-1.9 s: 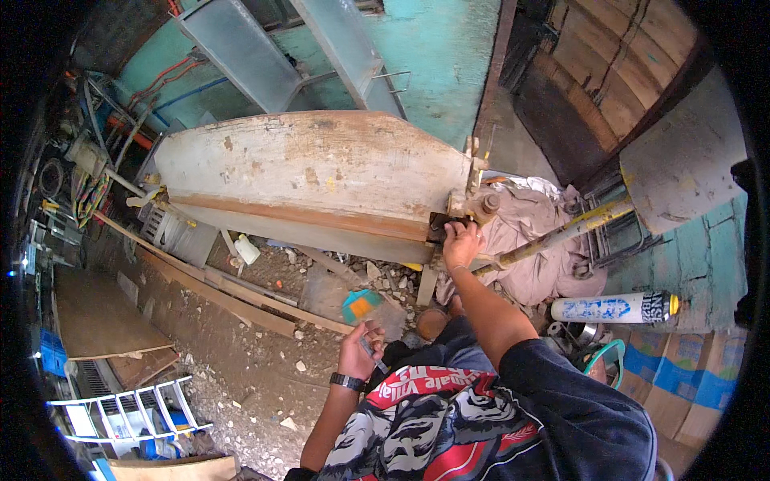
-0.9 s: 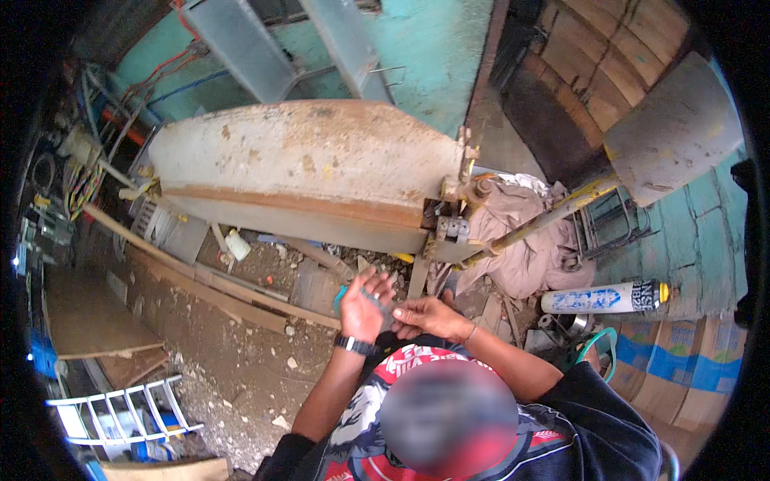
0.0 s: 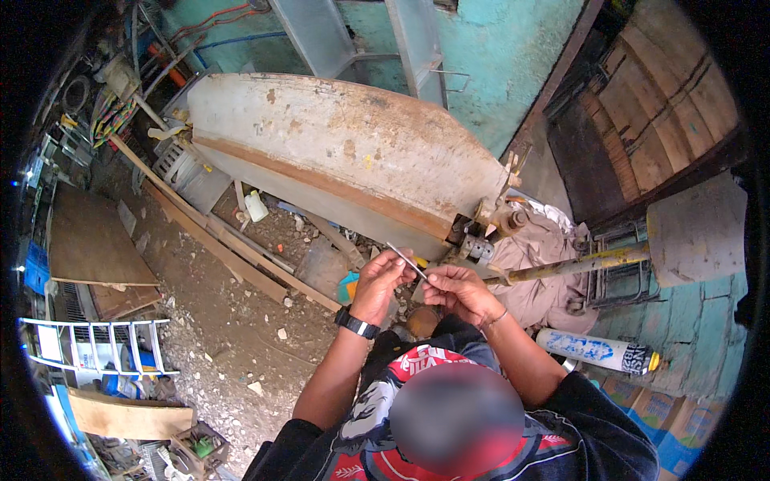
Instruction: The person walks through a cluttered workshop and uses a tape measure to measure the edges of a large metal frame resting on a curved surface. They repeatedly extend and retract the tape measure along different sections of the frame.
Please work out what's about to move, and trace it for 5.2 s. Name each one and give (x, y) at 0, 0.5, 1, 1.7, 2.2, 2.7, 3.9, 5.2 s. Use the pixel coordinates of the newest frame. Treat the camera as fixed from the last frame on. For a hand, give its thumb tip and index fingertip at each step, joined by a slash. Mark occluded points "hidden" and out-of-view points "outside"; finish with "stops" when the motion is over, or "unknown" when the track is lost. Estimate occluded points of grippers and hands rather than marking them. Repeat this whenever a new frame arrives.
small flat metal strip: (407, 261) (423, 233) (400, 242) (411, 250) (414, 258) (417, 245) (407, 238) (417, 242)
yellow clamp lever of the bending brake: (510, 168) (510, 168) (515, 178) (519, 185) (522, 187) stops
left hand: (400, 261)/(408, 252) (418, 233)/(422, 227) (402, 242)/(398, 240) (401, 264)/(407, 265) (407, 272)/(412, 274) (416, 249)/(423, 252) (406, 239)/(406, 242) (420, 244)/(417, 243)
right hand: (436, 276)/(428, 276) (448, 248)/(441, 248) (492, 133)/(487, 138) (524, 159)/(527, 166) (525, 166)/(529, 169) stops

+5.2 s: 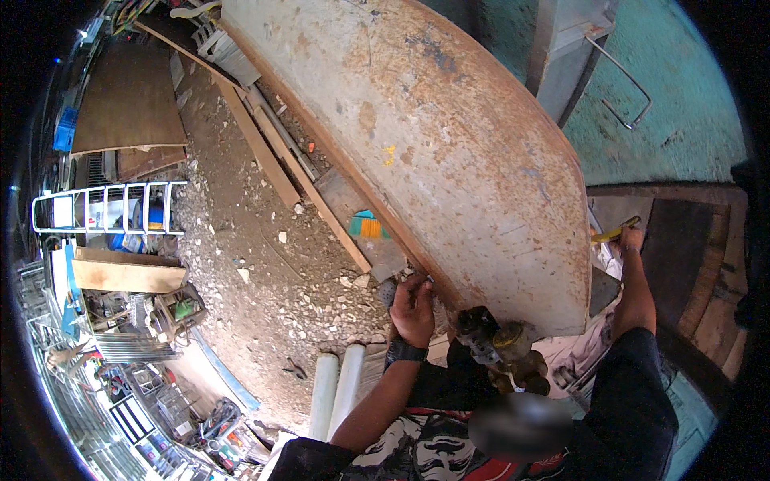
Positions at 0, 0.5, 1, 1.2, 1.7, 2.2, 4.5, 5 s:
yellow clamp lever of the bending brake: (610, 234) (613, 231) (621, 235) (620, 232) (624, 232) (630, 271) (492, 410) (492, 410)
left hand: (426, 285)/(423, 280) (424, 282)/(420, 276) (426, 280)/(422, 275) (420, 282)/(420, 277) (427, 281)/(424, 275) (423, 269)/(424, 267) (350, 321)/(351, 322) (364, 339)/(367, 336)
right hand: (622, 222)/(622, 229) (622, 222)/(621, 229) (628, 227)/(629, 236) (627, 226)/(630, 232) (626, 227)/(627, 228) (668, 264)/(649, 259) unknown

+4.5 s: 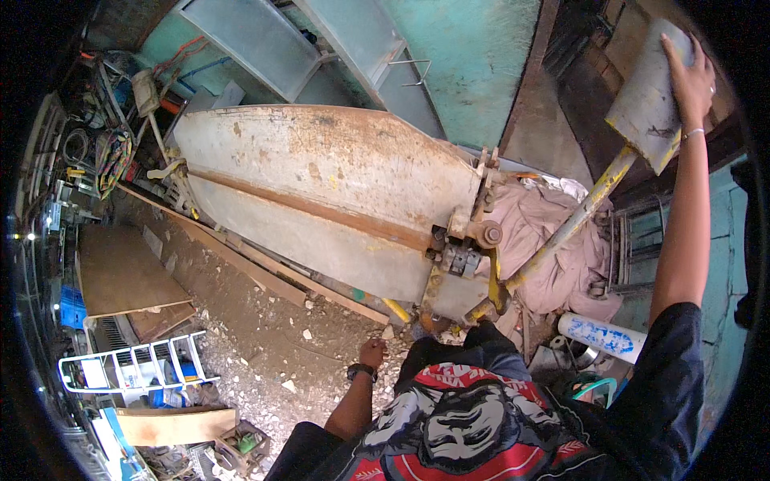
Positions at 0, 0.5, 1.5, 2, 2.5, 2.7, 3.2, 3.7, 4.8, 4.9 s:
small flat metal strip: hidden hidden hidden hidden hidden hidden (314, 459) hidden (398, 236) (399, 235)
yellow clamp lever of the bending brake: (496, 284) (496, 284) (496, 284) (496, 284) (496, 284) (496, 284) (496, 284) (496, 284) (501, 261) (505, 230)
gray cylindrical counterweight on a yellow arm: (650, 99) (608, 101) (589, 129) (596, 125) (624, 99) (638, 96) (694, 114) hidden (714, 290) (714, 290)
left hand: (382, 340)/(384, 343) (400, 347)/(402, 345) (408, 362)/(413, 359) (412, 365)/(404, 357) (422, 346)/(418, 339) (422, 338)/(421, 340) outside outside (398, 233)/(397, 244) (399, 234)/(398, 244)

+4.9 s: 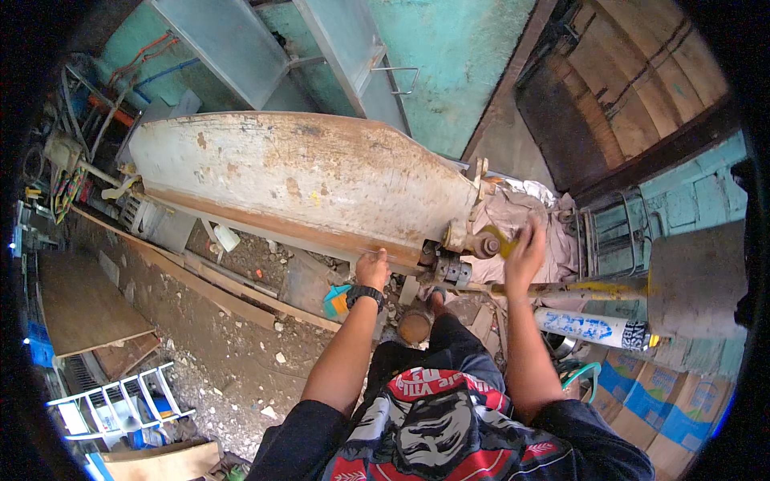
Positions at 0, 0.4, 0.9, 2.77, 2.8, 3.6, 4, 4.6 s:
small flat metal strip: (383, 250) (380, 263) (384, 268) (387, 267) (387, 267) (386, 265) (387, 263) (385, 251)
yellow clamp lever of the bending brake: (500, 240) (507, 162) (494, 179) (498, 173) (499, 172) (496, 168) (504, 167) (516, 230)
left hand: (383, 249)/(382, 260) (388, 263)/(386, 267) (387, 273)/(387, 276) (394, 275)/(383, 268) (393, 276)/(383, 268) (394, 271)/(381, 267) (393, 270)/(382, 267) (387, 296)/(379, 277)
right hand: (528, 226)/(533, 216) (513, 145)/(515, 143) (500, 155)/(506, 151) (503, 153)/(508, 148) (503, 152)/(508, 148) (499, 153)/(506, 147) (507, 149)/(514, 146) (543, 211)/(521, 210)

